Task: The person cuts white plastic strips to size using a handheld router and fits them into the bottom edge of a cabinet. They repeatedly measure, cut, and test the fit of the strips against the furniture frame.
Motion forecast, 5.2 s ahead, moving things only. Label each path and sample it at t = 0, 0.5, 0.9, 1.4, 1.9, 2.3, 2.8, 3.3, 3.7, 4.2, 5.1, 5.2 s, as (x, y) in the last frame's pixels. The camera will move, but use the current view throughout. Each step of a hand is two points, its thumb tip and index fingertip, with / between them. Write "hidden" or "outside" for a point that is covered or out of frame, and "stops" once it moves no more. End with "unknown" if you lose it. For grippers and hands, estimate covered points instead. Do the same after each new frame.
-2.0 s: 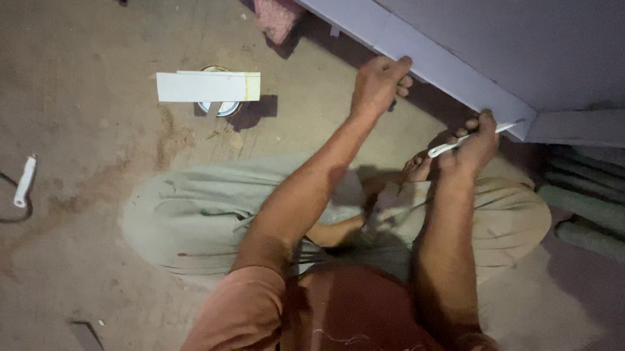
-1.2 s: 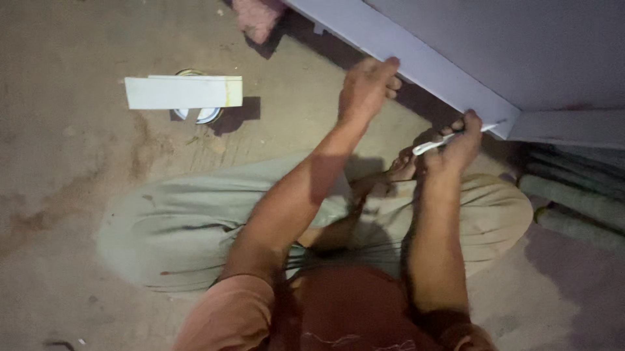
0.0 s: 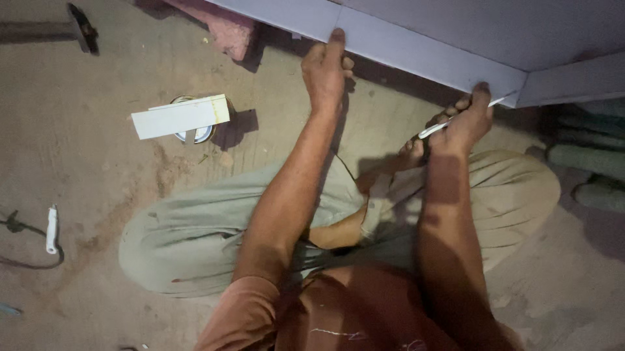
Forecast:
white plastic laminate strip: (430, 59) (417, 58) (411, 55) (408, 52) (423, 50) (427, 49) (425, 46) (421, 48) (419, 44) (420, 41) (439, 52) (439, 53)
white hacksaw-blade knife: (461, 117) (455, 122) (458, 113) (455, 105) (464, 100) (470, 102) (468, 99) (459, 98) (456, 96) (446, 97) (456, 112) (456, 113)
left hand: (339, 28)/(343, 52) (325, 18)/(331, 42) (320, 11)/(328, 30) (312, 7)/(317, 25) (322, 16)/(326, 27) (327, 19)/(330, 37) (329, 14)/(332, 22) (326, 26)/(334, 3) (313, 17)/outside (323, 25)/(321, 18) (355, 42)/(355, 58) (356, 41)/(356, 57)
right hand: (487, 81)/(472, 101) (493, 87)/(472, 96) (511, 73)/(485, 79) (513, 64)/(491, 65) (525, 59)/(489, 72) (533, 55)/(506, 70) (530, 56)/(497, 68) (506, 66)/(480, 81) (506, 60)/(482, 79) (510, 50)/(474, 58) (489, 80)/(472, 92) (491, 80)/(472, 92)

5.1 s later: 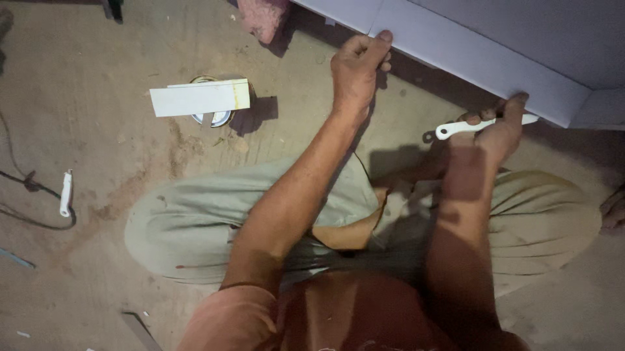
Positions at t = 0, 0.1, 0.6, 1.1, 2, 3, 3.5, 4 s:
white plastic laminate strip: (478, 59) (479, 60) (479, 65) (476, 66) (448, 64) (435, 99) (491, 65) (394, 95)
white hacksaw-blade knife: (486, 125) (487, 126) (485, 127) (481, 126) (459, 124) (443, 178) (442, 136) hidden
left hand: (388, 38)/(385, 55) (389, 37)/(386, 55) (387, 41)/(382, 59) (382, 42)/(377, 55) (357, 36)/(346, 44) (336, 60)/(341, 72) (379, 113)/(384, 112) (359, 116)/(356, 89)
right hand: (530, 95)/(508, 105) (532, 95)/(508, 106) (528, 102)/(503, 113) (523, 101)/(502, 108) (494, 93)/(492, 93) (452, 141)/(462, 136) (503, 89)/(517, 98) (401, 95)/(401, 79)

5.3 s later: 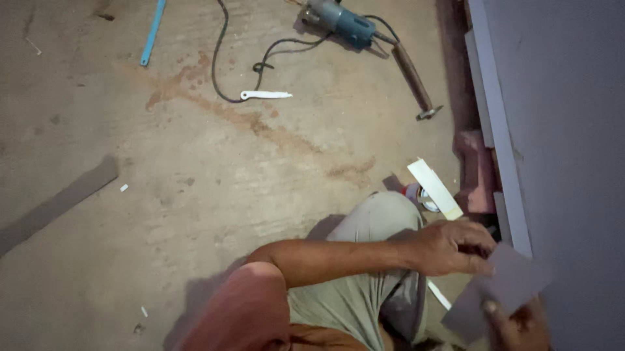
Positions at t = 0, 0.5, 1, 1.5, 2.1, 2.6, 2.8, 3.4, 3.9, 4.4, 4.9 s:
white plastic laminate strip: (496, 291) (477, 290) (511, 332) outside (485, 338) (494, 346) (479, 327) (398, 279) (399, 261) (406, 243) (410, 260)
blue handheld router: (340, 22) (340, 22) (336, 27) (319, 97) (298, 184) (302, 172) (294, 174) (294, 198) (317, 206) (316, 203) (306, 196)
left hand: (484, 272)/(487, 257) (445, 215)/(458, 211) (361, 55)/(364, 24) unknown
right hand: (498, 299)/(503, 277) (509, 299)/(480, 278) (529, 286)/(489, 270) outside/(477, 333) outside/(480, 328) outside/(478, 314) (460, 343)/(456, 292) (368, 300)/(380, 252) (363, 275)/(387, 242) (367, 260)/(382, 240) (391, 270)/(401, 247)

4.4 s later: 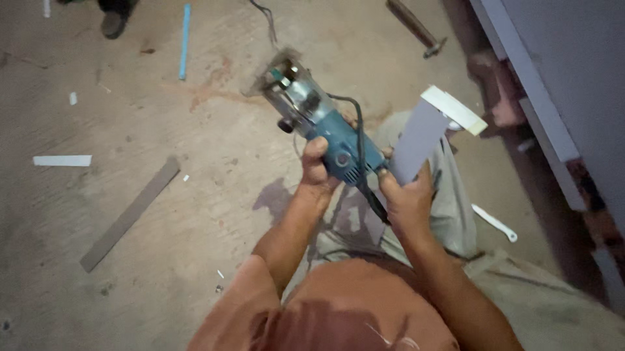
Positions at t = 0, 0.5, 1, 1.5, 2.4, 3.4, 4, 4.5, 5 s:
white plastic laminate strip: (414, 146) (423, 162) (489, 150) (450, 139) (495, 181) (504, 173) stops
blue handheld router: (322, 122) (315, 122) (306, 126) (340, 145) (368, 175) (371, 178) (375, 181) (379, 186) (379, 179)
left hand: (322, 144)/(343, 119) (315, 143)/(330, 122) (324, 157)/(302, 120) (342, 185)/(323, 142) (345, 211)/(351, 159) (347, 210)/(353, 158) (348, 212)/(358, 162) (351, 215)/(361, 166) (351, 210)/(363, 164)
right hand: (382, 171)/(393, 152) (407, 175)/(412, 154) (468, 168)/(471, 150) (442, 155)/(440, 141) (463, 169)/(459, 149) (460, 164)/(454, 148) (463, 161)/(456, 146) (468, 161)/(460, 145) (470, 163)/(460, 150)

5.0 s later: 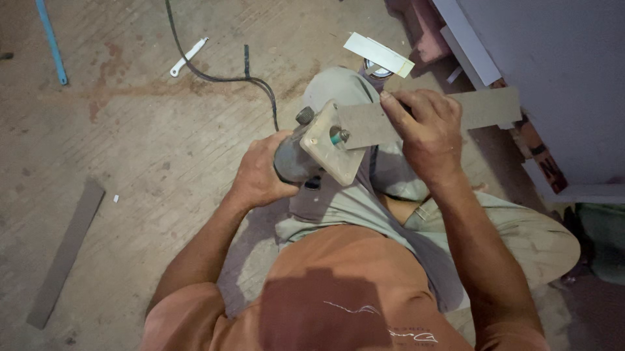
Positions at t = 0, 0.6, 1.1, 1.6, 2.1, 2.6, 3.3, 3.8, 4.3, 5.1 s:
white plastic laminate strip: (432, 117) (429, 119) (432, 118) (437, 117) (352, 194) (324, 190) (318, 197) (434, 150) (480, 170) (487, 166)
blue handheld router: (311, 151) (311, 152) (317, 157) (319, 162) (235, 101) (205, 108) (222, 109) (198, 123) (190, 166) (207, 156)
left hand: (295, 187)/(294, 135) (296, 187)/(293, 135) (300, 192)/(298, 138) (301, 194)/(300, 141) (262, 139)/(256, 98) (202, 124)/(221, 91) (225, 127)/(244, 96) (213, 133)/(207, 116) (208, 175)/(174, 165) (423, 142)/(420, 133)
right hand: (397, 112)/(385, 100) (398, 112)/(384, 99) (404, 112)/(389, 98) (406, 112)/(397, 97) (358, 208)/(325, 187) (334, 201)/(289, 185) (326, 202)/(285, 194) (426, 168)/(419, 150) (475, 169)/(471, 153) (526, 174)/(518, 161)

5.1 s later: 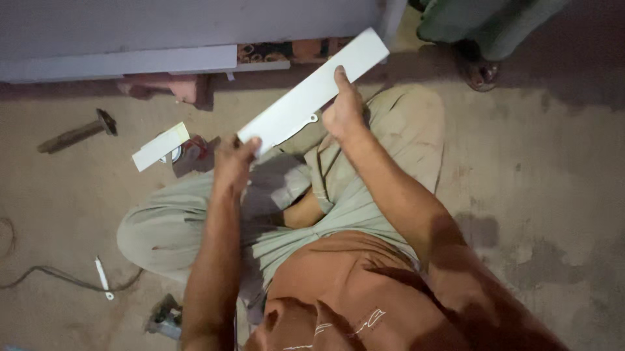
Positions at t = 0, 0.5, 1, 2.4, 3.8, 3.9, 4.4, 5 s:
white plastic laminate strip: (314, 93) (303, 66) (314, 59) (330, 52) (340, 50) (340, 51) (340, 58) (323, 65)
left hand: (259, 141)/(254, 134) (243, 74)/(230, 66) (260, 68)/(243, 56) (277, 67)/(266, 63) (283, 66)/(277, 60) (281, 66)/(276, 60) (280, 74)/(265, 63) (263, 76)/(252, 60)
right hand: (339, 64)/(326, 61) (357, 58)/(350, 62) (372, 49)/(364, 63) (398, 48)/(387, 57) (425, 56)/(416, 65) (426, 58)/(416, 66) (414, 65)/(408, 67) (401, 50)/(405, 65)

